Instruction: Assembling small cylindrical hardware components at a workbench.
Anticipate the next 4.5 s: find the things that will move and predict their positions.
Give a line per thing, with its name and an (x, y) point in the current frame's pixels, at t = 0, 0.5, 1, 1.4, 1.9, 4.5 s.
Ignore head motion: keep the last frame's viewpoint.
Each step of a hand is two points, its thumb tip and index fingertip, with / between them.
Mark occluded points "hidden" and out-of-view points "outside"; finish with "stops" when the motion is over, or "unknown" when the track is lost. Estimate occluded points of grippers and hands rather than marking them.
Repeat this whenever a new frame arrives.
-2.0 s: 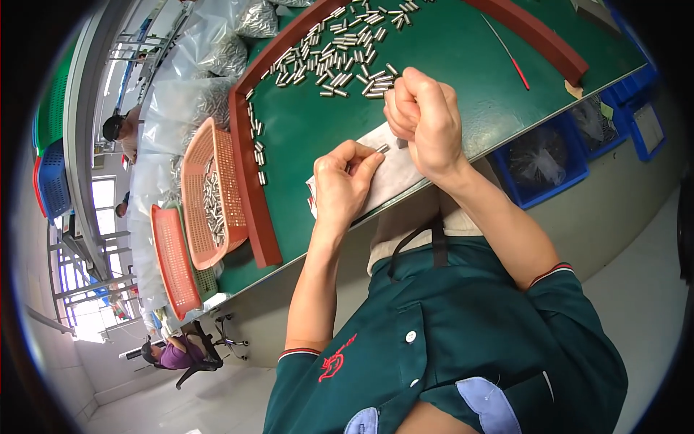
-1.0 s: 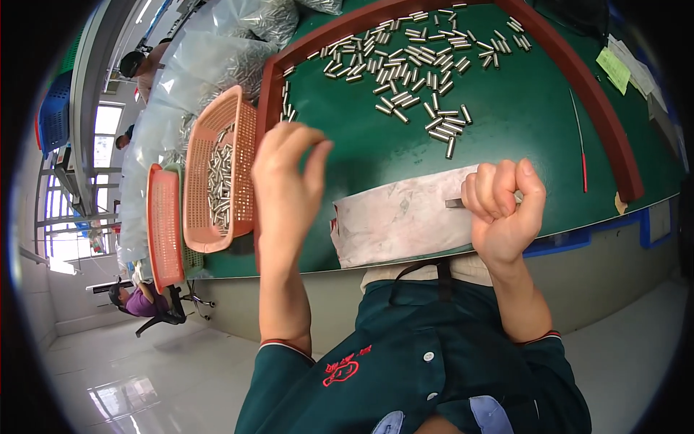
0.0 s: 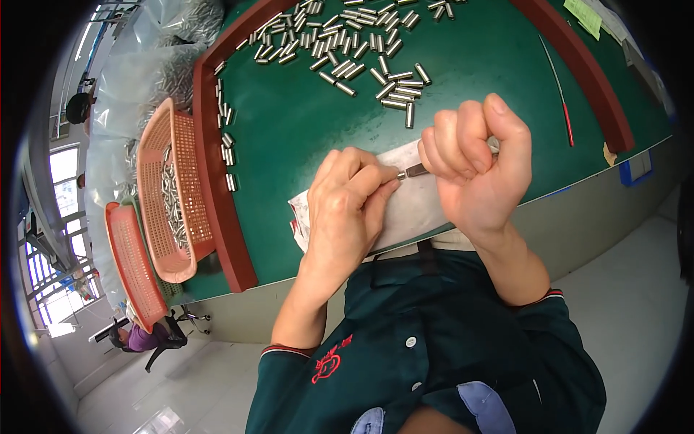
small steel cylinder: (345, 88) (345, 88) (345, 88) (345, 88) (345, 88) (401, 181)
right hand: (490, 98)/(485, 164) (488, 95)/(486, 163) (474, 86)/(477, 156) (470, 83)/(473, 156) (434, 108)/(441, 180) (486, 92)/(484, 165)

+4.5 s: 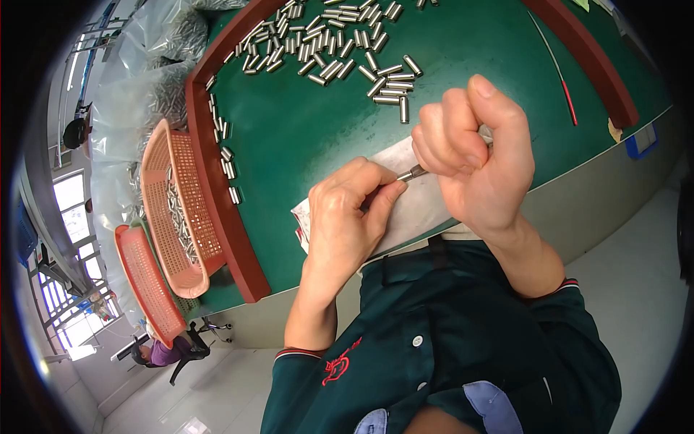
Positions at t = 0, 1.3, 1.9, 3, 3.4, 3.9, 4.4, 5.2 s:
flat steel hand tool: (447, 155) (417, 173) (469, 170) (457, 158) (453, 155) (449, 150) (440, 153) (469, 156)
small steel cylinder: (402, 178) (404, 176) (325, 155) hidden hidden hidden hidden hidden
small steel cylinder: (403, 110) (403, 110) (403, 110) (403, 173) (403, 172) (404, 173) (407, 175) (404, 169)
left hand: (394, 188)/(386, 187) (396, 186)/(385, 187) (320, 157)/(323, 147) (391, 184)/(383, 180) (392, 184)/(384, 180) (392, 184)/(386, 180) (394, 186)/(388, 187) (394, 177)/(386, 175)
right hand: (476, 78)/(482, 157) (422, 83)/(445, 152) (501, 106)/(495, 173) (496, 91)/(493, 163) (485, 83)/(487, 158) (479, 75)/(486, 152) (471, 79)/(474, 164) (498, 80)/(498, 152)

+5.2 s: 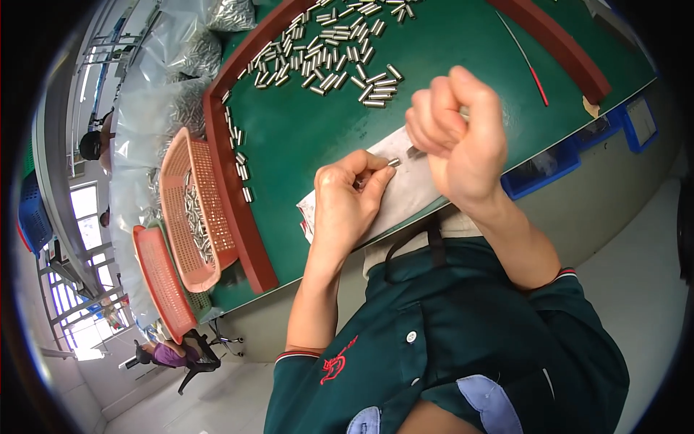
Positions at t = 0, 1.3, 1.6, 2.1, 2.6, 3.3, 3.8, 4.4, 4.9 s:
flat steel hand tool: (434, 137) (446, 139) (432, 138) (413, 136) (411, 134) (403, 138) (406, 147) (409, 157) (425, 150)
small steel cylinder: (373, 104) (390, 169) (388, 168) (391, 167) (390, 168) (395, 169) (394, 170) (200, 210) (178, 172)
left hand: (385, 171)/(378, 170) (387, 181)/(378, 164) (385, 177)/(376, 171) (384, 175)/(378, 174) (384, 176)/(379, 173) (386, 179)/(380, 178) (388, 179)/(381, 181) (202, 217)/(200, 216) (204, 184)/(202, 187)
right hand: (450, 71)/(459, 130) (466, 83)/(473, 137) (458, 75)/(465, 137) (427, 69)/(442, 131) (426, 69)/(441, 131) (419, 78)/(431, 143) (408, 91)/(426, 151) (445, 103)/(455, 163) (442, 105)/(457, 158)

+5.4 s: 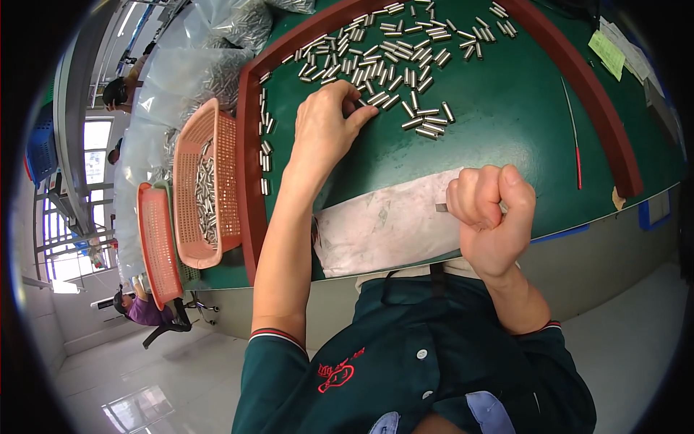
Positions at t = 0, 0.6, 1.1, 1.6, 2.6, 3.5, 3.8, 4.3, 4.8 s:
flat steel hand tool: (465, 205) (468, 203) (443, 184) (435, 182) (439, 181) (427, 181) (438, 188) (456, 200) (458, 201)
small steel cylinder: (363, 105) (399, 197) (406, 197) (404, 197) (404, 196) (405, 197) (395, 193) (371, 183) hidden
left hand: (366, 112)/(350, 102) (391, 207)/(393, 191) (400, 207)/(396, 199) (399, 207)/(396, 201) (398, 214)/(396, 203) (400, 213)/(397, 204) (401, 209)/(399, 203) (371, 193)/(368, 178) (398, 134)/(395, 127)

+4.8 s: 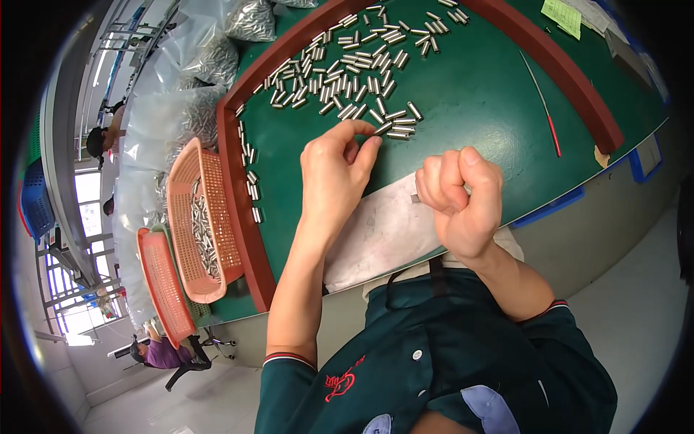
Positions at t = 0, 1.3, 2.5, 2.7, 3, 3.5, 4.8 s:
flat steel hand tool: (434, 195) (424, 193) (437, 187) (442, 191) (447, 193) (448, 191) hidden
small steel cylinder: (383, 128) (397, 209) (395, 207) (354, 199) hidden hidden hidden
small steel cylinder: (397, 135) (397, 135) (397, 135) (397, 135) (397, 135) (391, 142) (394, 207)
left hand: (369, 144)/(365, 138) (391, 216)/(385, 213) (391, 214)/(384, 215) (348, 204)/(351, 195) (349, 173)/(358, 177) (400, 150)/(373, 145) (390, 215)/(384, 212)
right hand: (465, 149)/(461, 202) (450, 133)/(456, 195) (457, 125)/(460, 188) (472, 140)/(471, 197) (470, 145)/(472, 196) (480, 140)/(476, 197) unknown

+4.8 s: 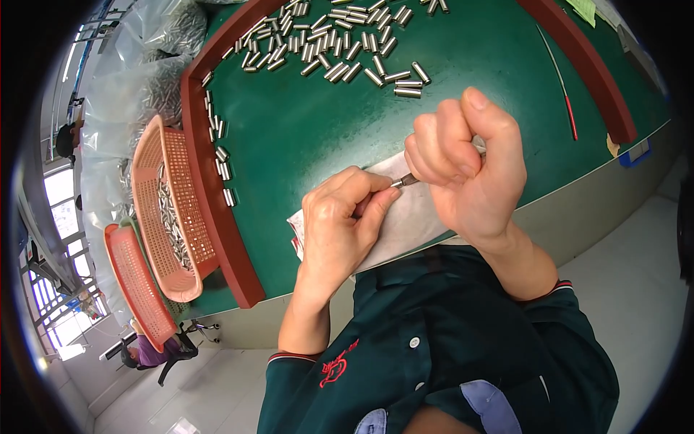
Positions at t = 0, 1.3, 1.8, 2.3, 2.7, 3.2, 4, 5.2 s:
small steel cylinder: (396, 184) (396, 185) (330, 180) hidden hidden hidden hidden hidden
small steel cylinder: (408, 92) (408, 92) (408, 92) (408, 92) (402, 104) (310, 210) (315, 207) (296, 206)
left hand: (388, 193)/(382, 189) (390, 193)/(380, 196) (326, 183)/(333, 173) (408, 109)/(369, 99) (407, 119)/(377, 105) (314, 224)/(298, 204) (313, 222)/(310, 197) (295, 217)/(293, 190)

